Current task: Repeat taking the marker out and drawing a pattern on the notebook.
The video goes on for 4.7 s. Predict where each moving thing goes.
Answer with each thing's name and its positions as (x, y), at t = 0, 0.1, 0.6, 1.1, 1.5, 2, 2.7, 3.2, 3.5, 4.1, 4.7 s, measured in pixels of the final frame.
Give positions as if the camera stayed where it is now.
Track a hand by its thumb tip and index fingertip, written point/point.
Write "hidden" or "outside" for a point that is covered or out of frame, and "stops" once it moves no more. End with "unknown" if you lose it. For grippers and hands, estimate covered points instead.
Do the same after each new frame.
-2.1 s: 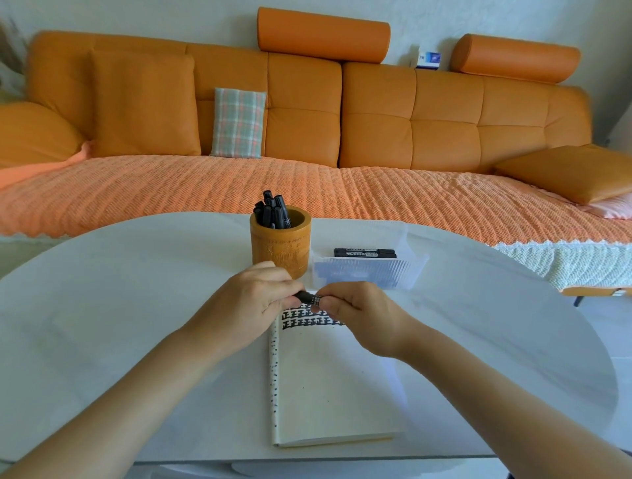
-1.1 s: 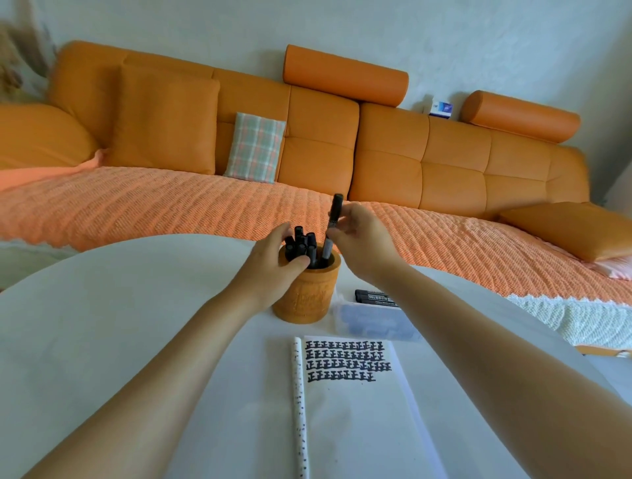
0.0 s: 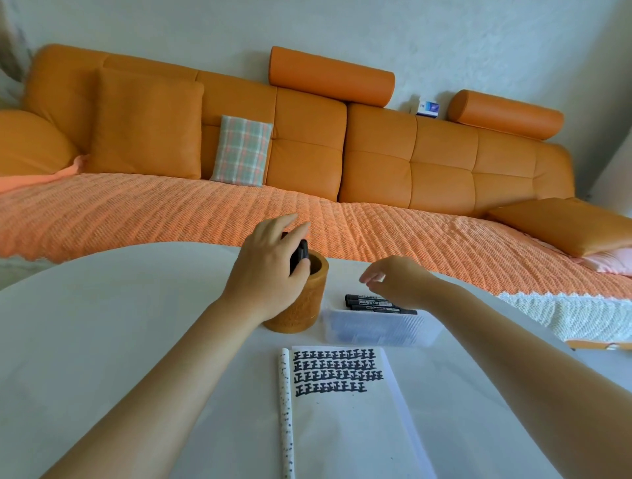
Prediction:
black marker: hidden hidden hidden (401, 261) (400, 303) (375, 349) (363, 364) (357, 363) (372, 356) (396, 358) (413, 363)
left hand: (303, 253)/(306, 223) (322, 255)/(328, 228) (361, 330)/(375, 293) (366, 314)/(371, 278) (371, 322)/(372, 305) (356, 361)/(358, 347) (350, 364)/(348, 369) (344, 364)/(339, 367) (309, 345)/(307, 363) (276, 347)/(281, 337) (325, 401)/(310, 338)
right hand: (373, 282)/(359, 282) (369, 291)/(355, 291) (352, 303)/(344, 310) (400, 251)/(398, 238) (417, 299)/(422, 289) (387, 349)/(371, 342) (376, 367)/(382, 372) (371, 364)/(373, 373) (380, 361)/(379, 361) (400, 350)/(377, 343) (386, 369)/(385, 367)

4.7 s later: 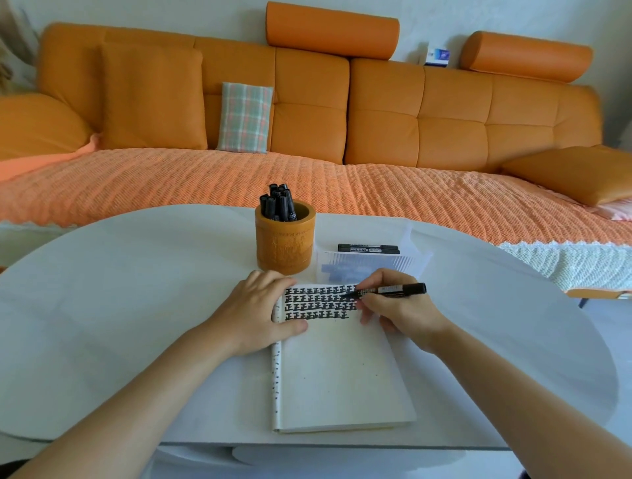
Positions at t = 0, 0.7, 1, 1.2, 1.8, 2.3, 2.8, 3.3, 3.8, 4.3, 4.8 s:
black marker: (387, 291) (389, 302) (391, 303) (391, 306) (392, 305) (400, 296) (370, 280) (340, 281) (328, 286) (317, 291) (314, 284)
black marker cap: hidden hidden hidden hidden hidden hidden (253, 290) (274, 273) (295, 284) (297, 291) (305, 280)
left hand: (307, 320)/(299, 276) (307, 321)/(299, 277) (307, 321)/(299, 277) (308, 321)/(300, 277) (308, 321)/(300, 277) (307, 319)/(299, 274) (256, 288)/(255, 274) (271, 274)/(279, 268) (291, 285)/(300, 280) (300, 289)/(304, 289) (306, 280)/(304, 278)
right hand: (364, 297)/(362, 295) (357, 305)/(373, 308) (359, 305)/(379, 309) (359, 310)/(378, 313) (358, 310)/(375, 314) (366, 299)/(378, 303) (350, 287)/(332, 278) (340, 289)/(340, 280) (336, 291)/(332, 283) (323, 291)/(318, 289) (319, 282)/(317, 297)

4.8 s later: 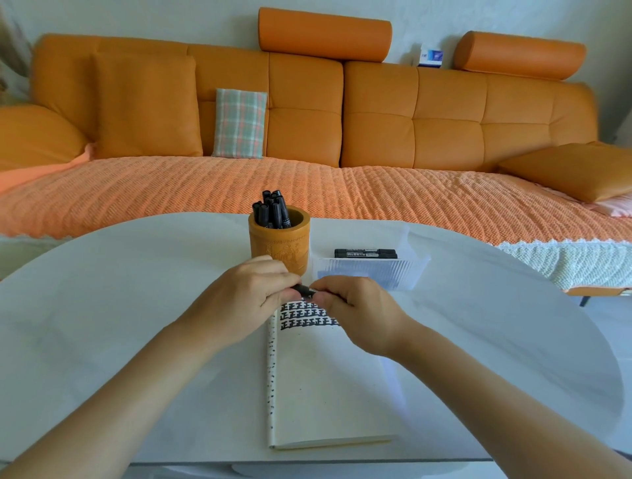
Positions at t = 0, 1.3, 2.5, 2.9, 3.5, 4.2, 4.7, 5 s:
black marker: (309, 293) (289, 210) stops
black marker: hidden hidden (348, 243) (356, 222) (340, 277) (338, 300) stops
left hand: (301, 290)/(299, 287) (282, 233)/(269, 204) (262, 221)/(248, 205) (302, 262)/(301, 246) (318, 285)/(321, 278) (329, 307)/(331, 295) (327, 290)/(334, 301) (323, 297)/(328, 294)
right hand: (314, 291)/(313, 306) (293, 201)/(290, 190) (336, 231)/(333, 226) (376, 207)/(378, 195) (359, 280)/(354, 268) (338, 303)/(340, 305) (340, 291)/(347, 295) (336, 293)/(349, 306)

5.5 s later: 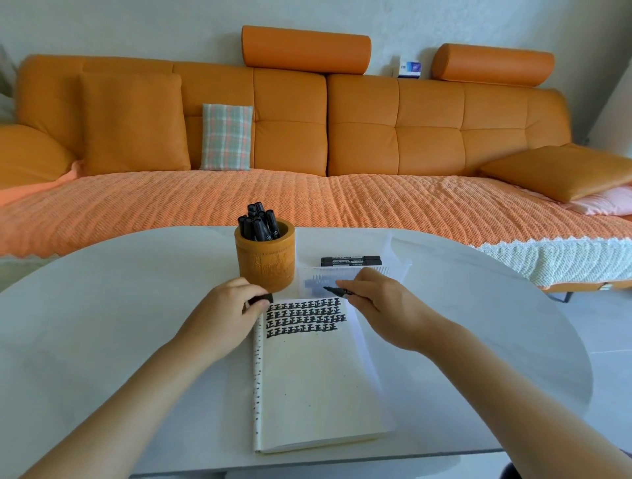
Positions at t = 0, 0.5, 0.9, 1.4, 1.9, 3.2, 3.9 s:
black marker: (343, 291) (344, 318) (376, 302) (380, 308) (378, 313) (384, 305) (342, 307)
black marker cap: (261, 298) (244, 313) hidden hidden hidden hidden (241, 315)
left hand: (267, 298)/(273, 292) (260, 304)/(262, 293) (293, 338)/(282, 290) (293, 339)/(283, 292) (294, 342)/(282, 293) (292, 339)/(281, 291) (242, 316)/(242, 311)
right hand: (350, 292)/(336, 285) (358, 312)/(329, 299) (354, 304)/(349, 302) (347, 316)/(363, 315) (345, 320)/(363, 320) (349, 310)/(364, 312) (339, 296)/(310, 279)

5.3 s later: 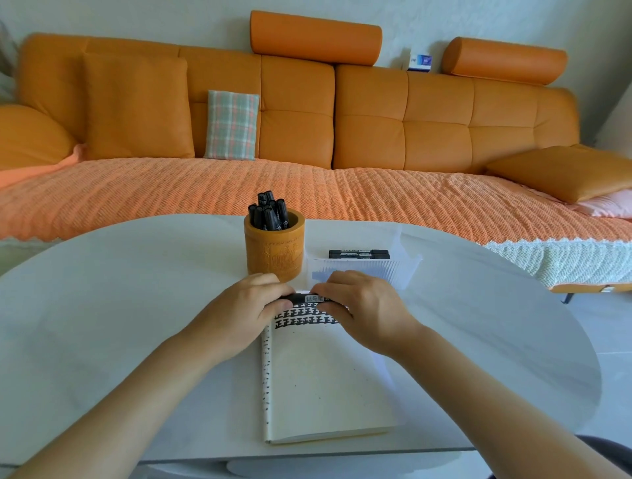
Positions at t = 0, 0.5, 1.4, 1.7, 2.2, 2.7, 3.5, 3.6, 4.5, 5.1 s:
black marker: (313, 298) (315, 295) (288, 194) (285, 204) (284, 212) hidden hidden hidden hidden hidden
black marker: hidden hidden hidden hidden hidden hidden (338, 253) (337, 254) (369, 233) (327, 277)
left hand: (290, 297)/(299, 296) (301, 294)/(303, 291) (273, 225)/(260, 202) (260, 213)/(254, 189) (270, 219)/(263, 186) (307, 237)/(316, 228) (322, 271)/(334, 240) (312, 270)/(334, 248) (328, 262)/(336, 238) (307, 287)/(309, 275)
right hand: (320, 298)/(315, 294) (324, 294)/(325, 306) (289, 200)/(287, 186) (287, 204)/(276, 178) (291, 214)/(276, 197) (346, 254)/(337, 256) (336, 254)/(349, 268) (338, 254)/(352, 268) (362, 216)/(359, 216) (346, 278)/(350, 270)

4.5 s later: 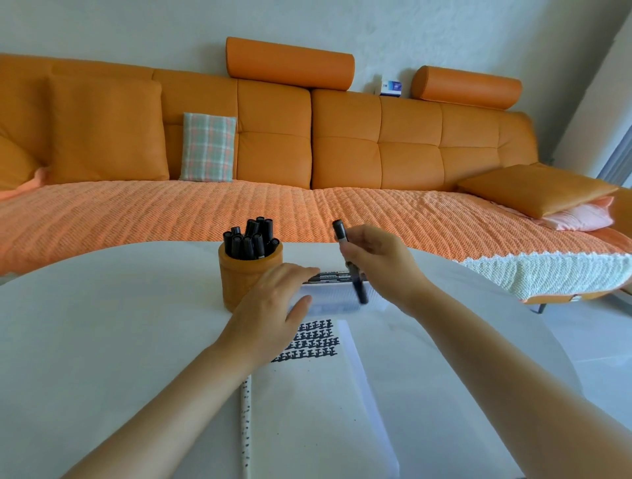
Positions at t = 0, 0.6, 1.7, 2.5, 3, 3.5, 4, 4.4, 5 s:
black marker: (351, 262) (309, 309) (307, 325) (315, 310) (334, 306) (375, 322) (382, 326) (381, 335) (380, 340)
black marker cap: hidden hidden hidden (283, 316) (229, 329) (233, 325) (237, 321) stops
left hand: (310, 293)/(317, 268) (289, 321)/(291, 308) (291, 327)/(290, 326) (282, 314)/(278, 335) (238, 325)/(245, 322) (289, 353)/(273, 313) (320, 361)/(298, 316) (323, 368)/(303, 320) (325, 368)/(303, 319)
right hand: (343, 244)/(340, 245) (329, 309)/(333, 302) (311, 321)/(325, 337) (324, 311)/(322, 309) (347, 315)/(334, 321) (354, 323)/(356, 329) (360, 327)/(359, 328) (347, 339)/(366, 341) (347, 346)/(367, 348)

